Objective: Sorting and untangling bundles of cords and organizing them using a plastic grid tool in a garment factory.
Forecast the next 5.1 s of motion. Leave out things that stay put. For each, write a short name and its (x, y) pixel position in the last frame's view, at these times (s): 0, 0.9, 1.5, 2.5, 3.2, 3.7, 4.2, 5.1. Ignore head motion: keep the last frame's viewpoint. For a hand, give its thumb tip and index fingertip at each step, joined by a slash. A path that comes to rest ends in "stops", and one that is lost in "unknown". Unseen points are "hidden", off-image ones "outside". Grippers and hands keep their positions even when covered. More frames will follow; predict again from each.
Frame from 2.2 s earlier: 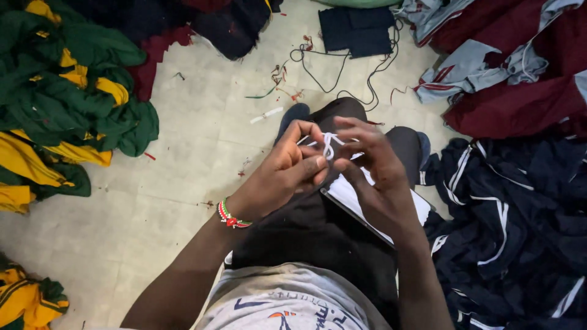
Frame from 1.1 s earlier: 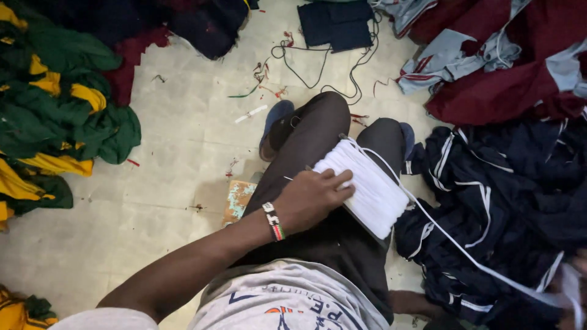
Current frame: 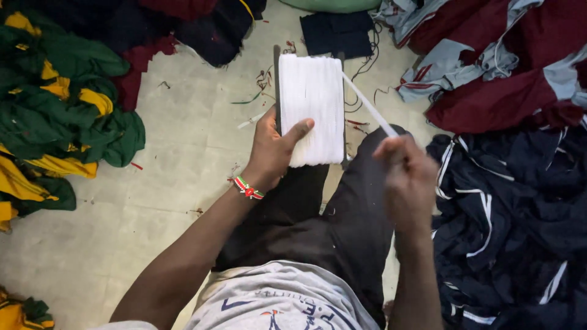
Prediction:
card wound with white cord: (311, 110) (302, 92) (320, 137) (293, 135) (304, 162) (335, 183) hidden hidden
long threading needle: hidden (267, 166) hidden (266, 201) (276, 223) (277, 240) (282, 227) hidden
left hand: (317, 116)/(305, 114) (288, 104)/(288, 103) (316, 149)/(313, 144) (273, 149)/(285, 142) (290, 172)/(298, 167) (306, 186)/(314, 192) (271, 168)/(292, 178) (307, 125)/(298, 121)
right hand: (385, 143)/(369, 158) (342, 168)/(343, 182) (352, 147)/(352, 162) (354, 171)/(329, 171) (357, 173)/(316, 190) (350, 158)/(346, 161) unknown

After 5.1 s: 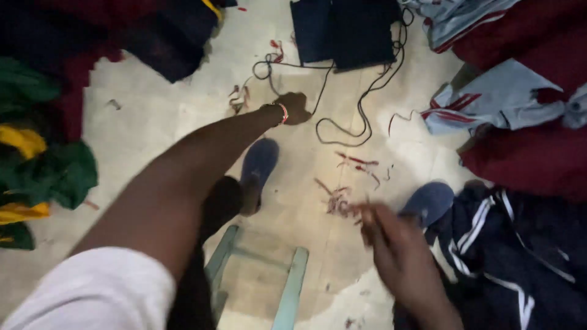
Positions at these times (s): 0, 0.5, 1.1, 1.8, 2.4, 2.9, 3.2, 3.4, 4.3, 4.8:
narrow card wound with navy cord: (313, 31) (313, 31) (313, 31) (313, 31) (313, 31) (313, 31) (313, 31) (313, 31) (321, 53) (276, 70)
wide card wound with navy cord: (362, 40) (362, 40) (362, 40) (362, 40) (362, 40) (362, 40) (362, 40) (362, 40) (362, 40) (406, 94)
loose dark cord: (323, 110) (342, 160) (358, 168) stops
green and red thread scraps: (239, 97) (239, 97) (239, 97) (239, 97) (227, 194) hidden hidden hidden hidden hidden
left hand: (309, 119)/(299, 112) (321, 188)/(323, 179) (341, 166)/(333, 142) (329, 228)/(329, 223) (229, 177)/(239, 153) (214, 208)/(218, 189) (286, 172)/(300, 154) (202, 244)/(212, 220) (300, 68)/(299, 65) (265, 84)/(264, 80)
right hand: (368, 223)/(353, 213) (384, 274)/(368, 264) (459, 258)/(438, 246) (430, 317)/(416, 301) unknown

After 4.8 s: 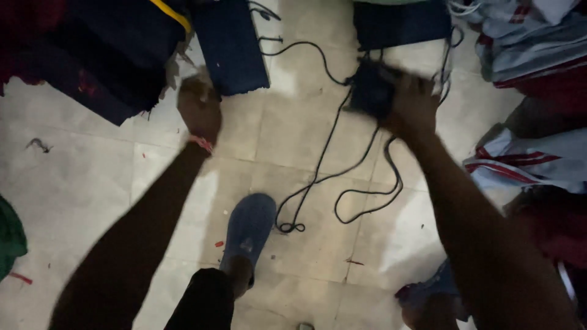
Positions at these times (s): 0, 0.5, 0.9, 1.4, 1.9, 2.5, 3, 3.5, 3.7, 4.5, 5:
wide card wound with navy cord: (378, 90) (391, 196) (499, 195) (483, 231) (196, 104) (196, 104) (196, 104) (132, 328) outside hidden hidden
loose dark cord: (315, 182) (315, 182) (324, 197) (295, 187) (295, 187) (295, 187) (299, 188) (295, 328) outside outside outside
long threading needle: hidden (432, 193) (549, 237) hidden hidden hidden hidden hidden hidden outside hidden
left hand: (207, 87)/(205, 81) (324, 142)/(338, 118) (283, 122)/(283, 119) (14, 44)/outside (109, 129)/(79, 119) (276, 196)/(284, 164) (297, 242)/(309, 228) unknown
right hand: (383, 121)/(396, 75) (401, 207)/(419, 205) (499, 228)/(496, 224) (489, 278)/(486, 271) (350, 278)/(359, 259) (405, 318)/(409, 316) (414, 279)/(412, 274) outside outside outside outside

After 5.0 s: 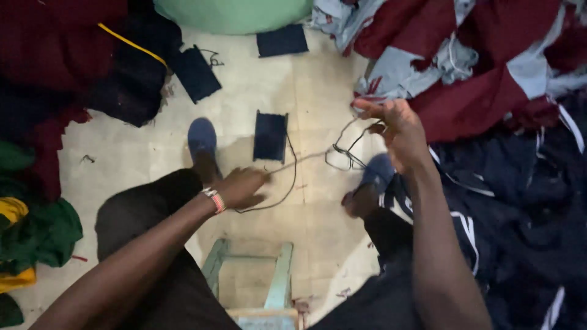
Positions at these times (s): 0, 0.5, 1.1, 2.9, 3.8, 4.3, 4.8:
loose dark cord: (335, 154) (299, 179) (299, 179) (306, 139) (292, 172) (288, 173) (293, 165)
left hand: (268, 194)/(271, 180) (313, 109)/(329, 103) (255, 104)/(267, 100) (228, 186)/(219, 187) (330, 109)/(342, 100) (336, 127)/(340, 119) (333, 119)/(340, 118)
right hand: (389, 100)/(384, 110) (326, 134)/(333, 149) (350, 149)/(351, 158) (390, 161)/(400, 161) (361, 124)/(386, 134) (351, 128)/(370, 140) (333, 112)/(321, 94)

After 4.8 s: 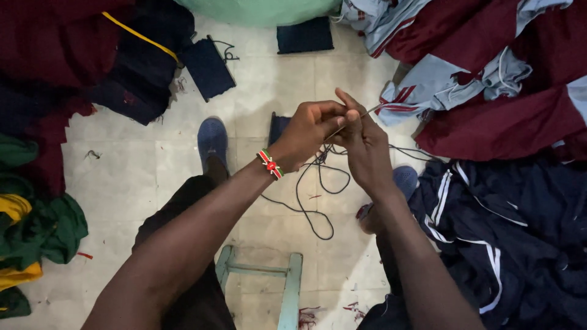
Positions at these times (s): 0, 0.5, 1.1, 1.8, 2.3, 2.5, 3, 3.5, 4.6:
loose dark cord: (321, 158) (322, 166) (319, 168) (320, 163) (320, 129) (320, 133) (319, 139) (315, 143) (308, 143)
long threading needle: (369, 111) (341, 124) (338, 129) (328, 137) (319, 165) (318, 171) (297, 161) (308, 171) (315, 175)
left hand: (346, 119)/(353, 118) (329, 122)/(331, 124) (334, 128)/(333, 126) (314, 145)/(314, 141) (311, 167)/(312, 163) (313, 167)/(314, 164) (290, 149)/(293, 147) (296, 170)/(295, 168) (311, 174)/(320, 176)
right hand: (350, 111)/(337, 94) (359, 130)/(351, 126) (342, 131)/(340, 131) (332, 145)/(333, 146) (325, 167)/(326, 163) (322, 171)/(324, 166) (312, 177)/(311, 175) (328, 172)/(327, 170) (317, 171)/(316, 169)

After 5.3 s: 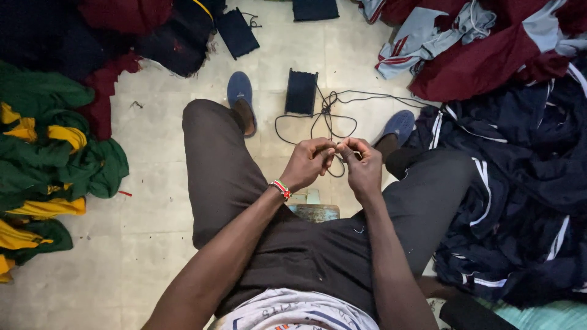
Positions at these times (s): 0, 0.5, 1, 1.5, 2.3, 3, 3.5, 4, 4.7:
loose dark cord: (327, 112) (332, 110) (330, 108) (331, 111) (324, 119) hidden hidden (305, 123) (308, 127)
left hand: (331, 150)/(341, 149) (331, 149)/(341, 150) (332, 150)/(343, 149) (334, 151)/(345, 148) (328, 148)/(334, 139) unknown

